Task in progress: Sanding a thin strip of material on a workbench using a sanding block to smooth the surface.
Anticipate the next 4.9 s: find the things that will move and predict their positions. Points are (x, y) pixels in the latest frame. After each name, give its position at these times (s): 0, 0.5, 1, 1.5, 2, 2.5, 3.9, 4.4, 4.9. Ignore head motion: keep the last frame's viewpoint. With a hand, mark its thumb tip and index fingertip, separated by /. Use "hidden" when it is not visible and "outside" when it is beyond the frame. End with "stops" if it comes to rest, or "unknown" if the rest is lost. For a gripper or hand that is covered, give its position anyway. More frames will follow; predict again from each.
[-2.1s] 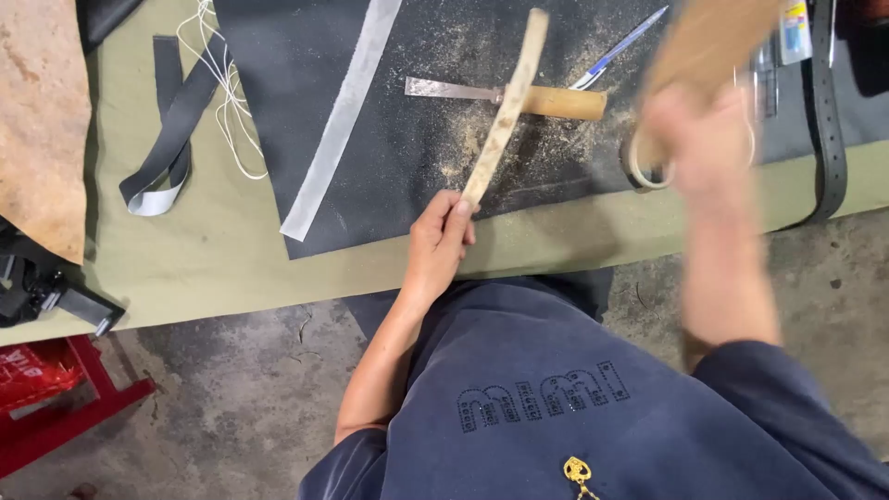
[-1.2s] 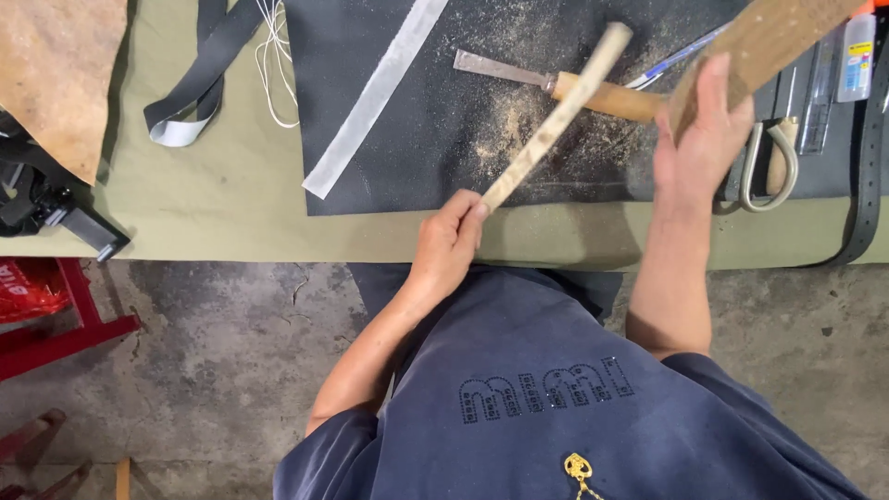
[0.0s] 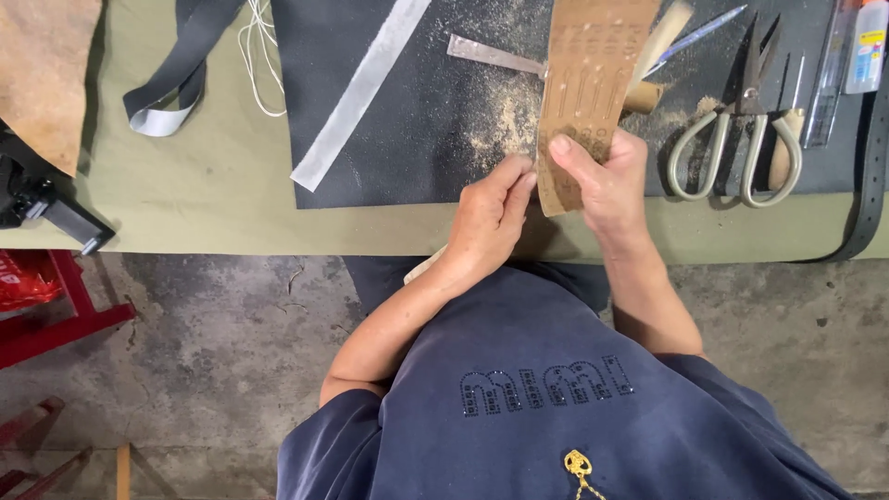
thin pale strip: (535, 174) (565, 130) (553, 149) (605, 111) (603, 120) (590, 130) (575, 151) (576, 147) (564, 131)
brown sandpaper piece: (590, 90) (630, 81) (618, 82) (604, 126) (592, 132) (583, 137) (561, 129) (556, 129) (568, 94)
left hand: (531, 177)/(528, 193) (532, 151)/(552, 147) (535, 162)/(563, 142) (535, 166)/(564, 149) (531, 169)/(557, 161) (522, 173)/(547, 166) (522, 174)/(536, 179) (512, 173)/(529, 184) (516, 168)/(537, 173)
right hand: (554, 139)/(570, 153) (598, 122)/(607, 137) (585, 128)/(585, 132) (578, 155)/(581, 154) (575, 158)/(583, 161) (573, 160)/(584, 174) (557, 153)/(584, 157) (547, 161)/(583, 165) (555, 130)/(573, 142)

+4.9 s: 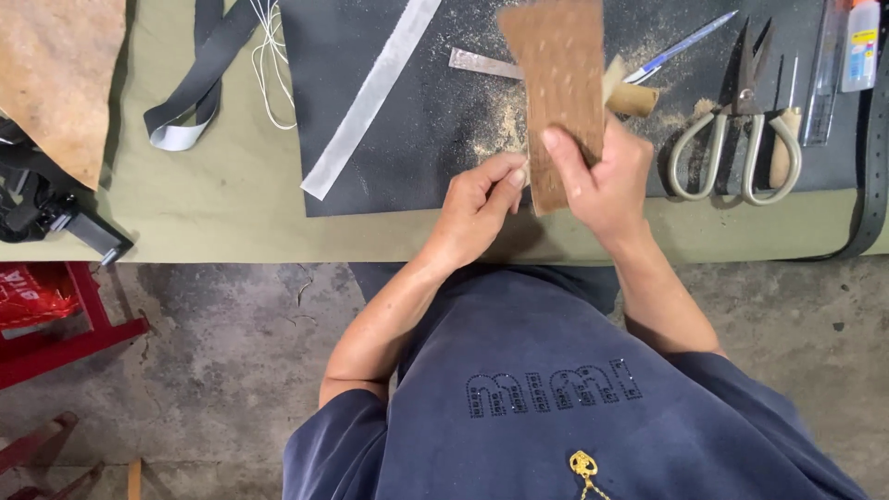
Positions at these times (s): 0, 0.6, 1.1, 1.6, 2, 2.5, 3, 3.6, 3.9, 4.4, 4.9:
thin pale strip: (563, 133) (535, 162) (540, 185) (546, 207) (550, 225) hidden hidden (558, 128) (566, 103) (578, 152) (551, 170)
brown sandpaper piece: (564, 97) (589, 85) (604, 100) (610, 134) (624, 149) (624, 111) (573, 110) (632, 65) (688, 60) (659, 65) (616, 78)
left hand: (517, 171)/(537, 175) (515, 179)/(539, 152) (527, 195)/(547, 160) (531, 205)/(558, 180) (541, 236)/(564, 207) (535, 212)/(557, 182) (519, 187)/(543, 188) (522, 183)/(541, 154) (505, 171)/(524, 150) (533, 190)/(541, 199) (525, 195)/(523, 220)
right hand: (553, 133)/(572, 144) (558, 122)/(556, 133) (576, 145)/(568, 133) (577, 176)/(567, 174) (604, 158)/(598, 195) (594, 148)/(583, 152) (552, 153)/(551, 156) (612, 83)/(598, 76) (666, 107)/(638, 112) (628, 81)/(623, 95) (590, 94)/(609, 135)

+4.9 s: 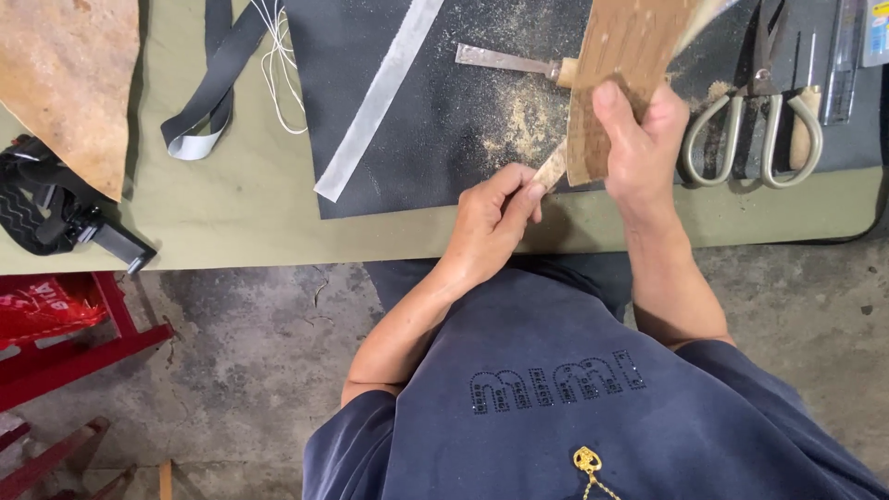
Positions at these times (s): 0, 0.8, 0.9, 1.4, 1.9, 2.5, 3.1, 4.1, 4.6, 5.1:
thin pale strip: (561, 160) (576, 130) (564, 153) (505, 191) (513, 217) (511, 242) hidden (530, 169) (531, 179) (532, 189)
brown sandpaper piece: (625, 62) (679, 53) (638, 63) (595, 76) (614, 107) (574, 128) (571, 97) (581, 80) (595, 109) (609, 77)
left hand: (536, 186)/(534, 211) (505, 204)/(501, 227) (505, 211)/(498, 234) (430, 241)/(453, 246) (439, 274)/(453, 278) (476, 255)/(495, 252) (522, 173)/(532, 186) (515, 180)/(526, 200) (522, 177)/(537, 189) (521, 198)/(530, 212)
right hand: (599, 80)/(620, 121) (661, 77)/(650, 57) (630, 109)/(615, 91) (577, 112)/(585, 115) (601, 108)/(611, 108) (557, 176)/(562, 170) (538, 154)/(546, 147) (552, 111)/(559, 108) (522, 175)/(537, 148) (574, 115)/(570, 107)

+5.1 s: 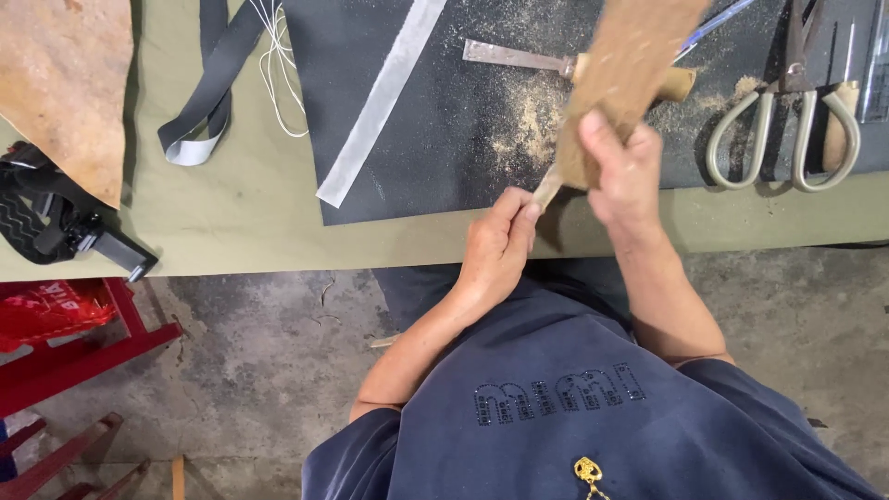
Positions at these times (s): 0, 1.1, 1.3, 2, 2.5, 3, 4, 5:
thin pale strip: (542, 197) (498, 166) (484, 154) (530, 212) (532, 214) (534, 205) (535, 207) (539, 200)
brown sandpaper piece: (625, 76) (563, 195) (569, 178) (672, 34) (641, 30) (667, 14) (668, 24) (629, 54)
left hand: (530, 207)/(540, 222) (514, 187)/(499, 195) (524, 179)/(507, 160) (604, 86)/(600, 100) (601, 87)/(596, 107) (601, 91)/(595, 115) (596, 98)/(602, 110) (595, 104)/(597, 117)
right hand: (587, 118)/(583, 108) (586, 195)/(597, 180) (571, 185)/(588, 169) (640, 64)/(679, 8) (627, 57)/(648, 24) (644, 51)/(670, 22) (658, 41)/(676, 21) (626, 83)/(639, 64)

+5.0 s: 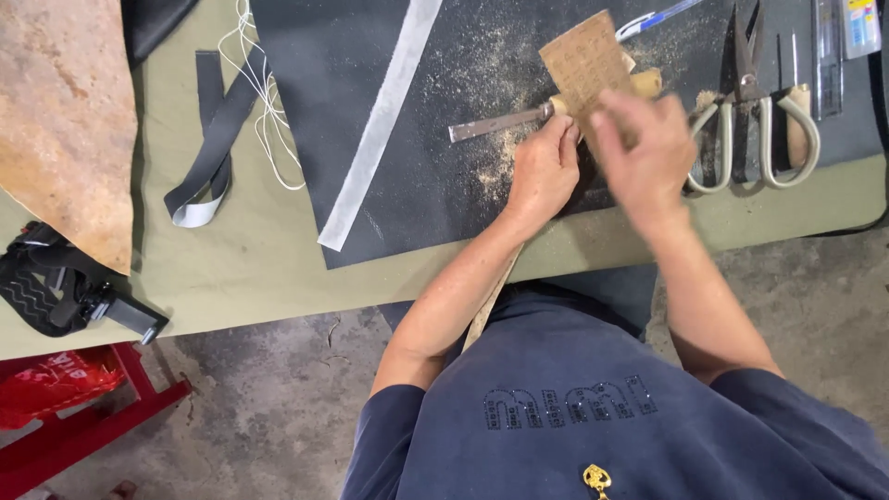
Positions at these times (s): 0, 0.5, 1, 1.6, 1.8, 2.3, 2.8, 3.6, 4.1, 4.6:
thin pale strip: (531, 225) (531, 223) (530, 229) (531, 227) (530, 230) (531, 230) (531, 225) (530, 227) (529, 226) (531, 205)
brown sandpaper piece: (594, 86) (599, 79) (620, 60) (597, 64) (631, 49) (619, 60) (592, 83) (586, 81) (586, 80) (634, 31)
right hand: (596, 112)/(605, 94) (601, 109)/(605, 96) (634, 77)/(623, 90) (601, 100)/(605, 83) (625, 72)/(640, 57) (624, 82)/(631, 67) (608, 108)/(612, 91) (603, 99)/(602, 92) (599, 106)/(597, 95) (638, 64)/(648, 50)

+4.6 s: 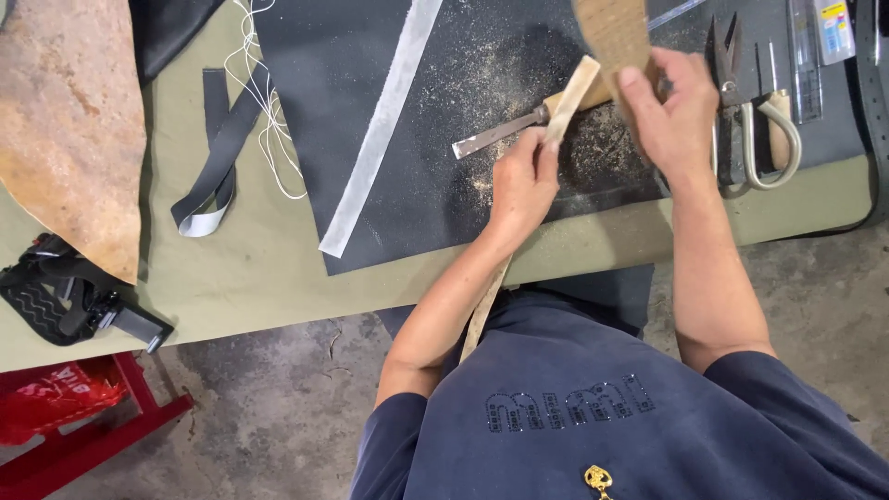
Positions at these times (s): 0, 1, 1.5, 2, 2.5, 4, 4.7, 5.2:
thin pale strip: (525, 208) (523, 155) (533, 126) (515, 136) (519, 156) (544, 151) (548, 148) (555, 143)
brown sandpaper piece: (618, 42) (558, 99) (563, 91) (546, 97) (565, 91) (580, 105) (571, 101) (593, 82)
wooden-handled chisel: (545, 111) (545, 111) (505, 135) (499, 134) (501, 154) (544, 157) stops
left hand: (551, 147)/(559, 144) (521, 158)/(521, 174) (531, 126)/(531, 117) (524, 136)/(517, 132) (517, 174)/(505, 178) (542, 158)/(551, 140) (549, 163)/(519, 137) (554, 160)/(521, 140)
right hand: (622, 72)/(632, 59) (557, 156)/(567, 101) (564, 148)/(574, 96) (543, 156)/(551, 108) (561, 148)/(567, 102) (581, 164)/(585, 118) (567, 159)/(577, 116) (587, 135)/(592, 101)

